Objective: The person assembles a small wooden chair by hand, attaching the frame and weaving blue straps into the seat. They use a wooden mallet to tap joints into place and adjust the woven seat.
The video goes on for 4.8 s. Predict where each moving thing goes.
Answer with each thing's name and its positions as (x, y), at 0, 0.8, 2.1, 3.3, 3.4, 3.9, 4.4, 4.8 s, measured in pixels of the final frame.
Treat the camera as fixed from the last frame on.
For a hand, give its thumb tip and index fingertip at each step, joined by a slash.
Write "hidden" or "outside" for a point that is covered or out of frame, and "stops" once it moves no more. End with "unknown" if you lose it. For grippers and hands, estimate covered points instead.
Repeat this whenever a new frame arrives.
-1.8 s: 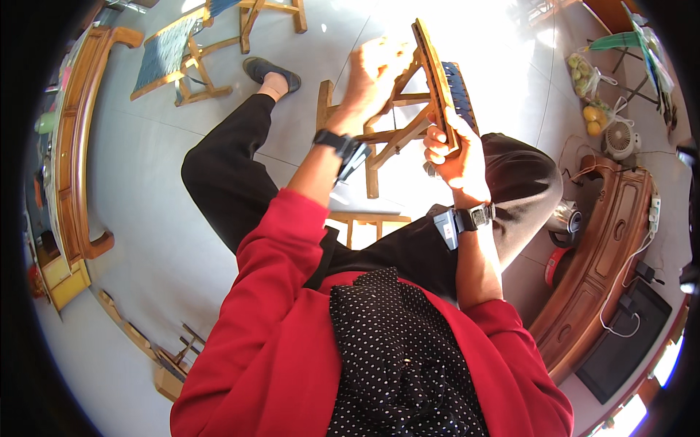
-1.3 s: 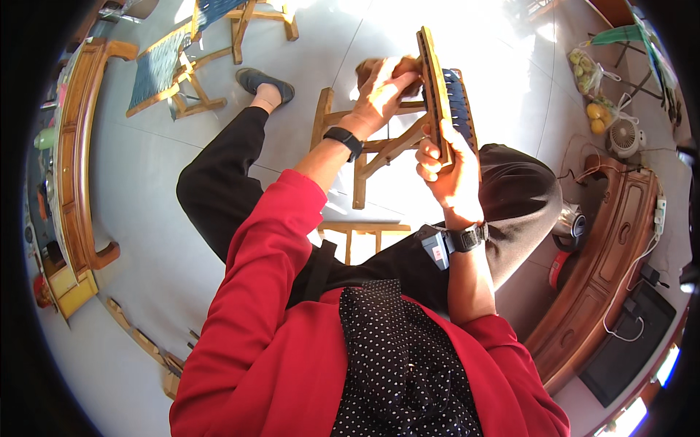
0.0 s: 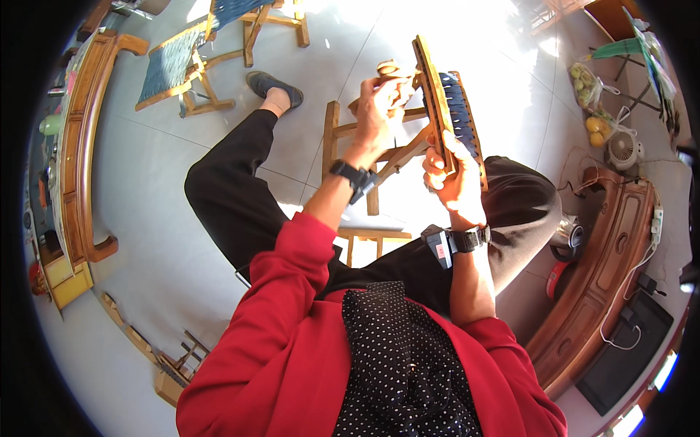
wooden folding stool with blue woven seat: (409, 129) (407, 132) (431, 119) (408, 133) (406, 131) (406, 123) stops
brown cloth: (387, 83) (398, 47) (399, 138) (386, 154) (390, 154) (401, 146) (404, 140) (398, 144)
left hand: (406, 99)/(404, 86) (409, 49)/(417, 46) (421, 144)/(418, 119) (403, 167)/(393, 147) (408, 165)/(397, 144) (408, 166)/(400, 151) (409, 163)/(400, 138) (399, 167)/(393, 146)
right hand: (451, 134)/(431, 142) (435, 136)/(415, 150) (456, 130)/(432, 128) (454, 133)/(438, 143) (450, 133)/(436, 143) stops

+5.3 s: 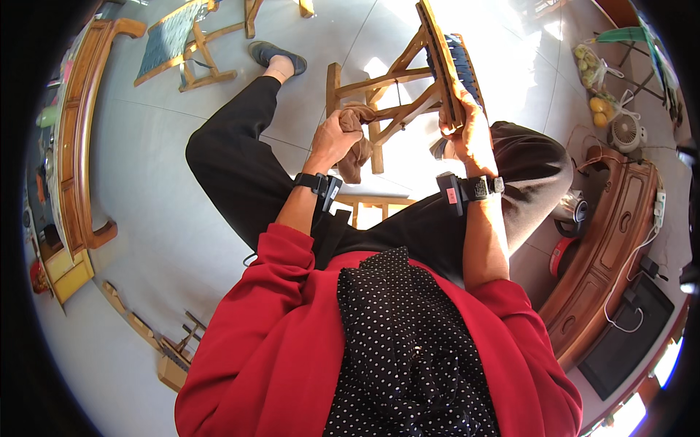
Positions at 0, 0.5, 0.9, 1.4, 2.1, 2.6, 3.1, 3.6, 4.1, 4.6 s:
brown cloth: (353, 140) (350, 146) (333, 137) (354, 110) (379, 112) (365, 111) (347, 112) (363, 121) (400, 118) (380, 121)
left hand: (360, 134)/(347, 117) (353, 138)/(346, 134) (331, 125)/(324, 122) (359, 113)/(351, 92) (384, 127)/(380, 102) (365, 120)/(365, 104) (352, 120)/(342, 99) (371, 133)/(355, 122) (401, 134)/(393, 112) (376, 135)/(370, 127)
right hand: (463, 87)/(446, 99) (455, 86)/(450, 105) (461, 86)/(455, 102) (459, 88)/(454, 103) (459, 87)/(449, 94) (464, 88)/(452, 88) (465, 88)/(452, 86) (473, 87)/(460, 93) stops

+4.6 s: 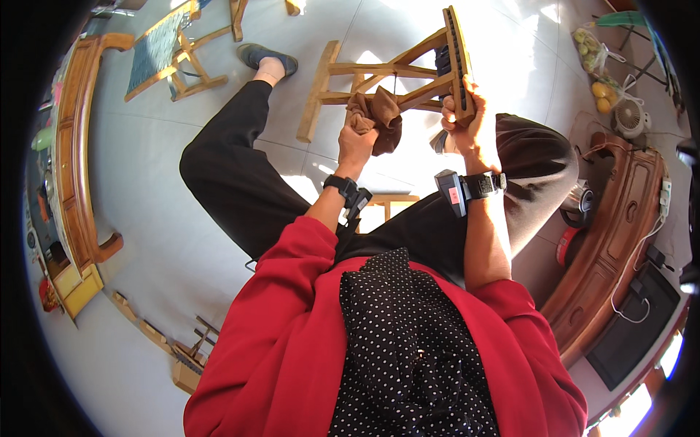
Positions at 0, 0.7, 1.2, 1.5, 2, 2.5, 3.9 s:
wooden folding stool with blue woven seat: (400, 82) (399, 84) (396, 77) (394, 76) (385, 95) (379, 92) (391, 89)
brown cloth: (377, 118) (377, 116) (364, 109) (366, 104) (340, 108) (343, 86) (380, 74)
left hand: (374, 133)/(367, 125) (393, 125)/(377, 116) (376, 119)/(361, 112) (373, 117)/(358, 107) (329, 116)/(324, 109) (337, 73)/(325, 77) (377, 87)/(370, 79)
right hand: (471, 81)/(458, 87) (477, 83)/(462, 90) (470, 84)/(456, 96) (471, 84)/(457, 96) (473, 94)/(458, 101) (453, 107)/(442, 114) (400, 136)/(407, 122)

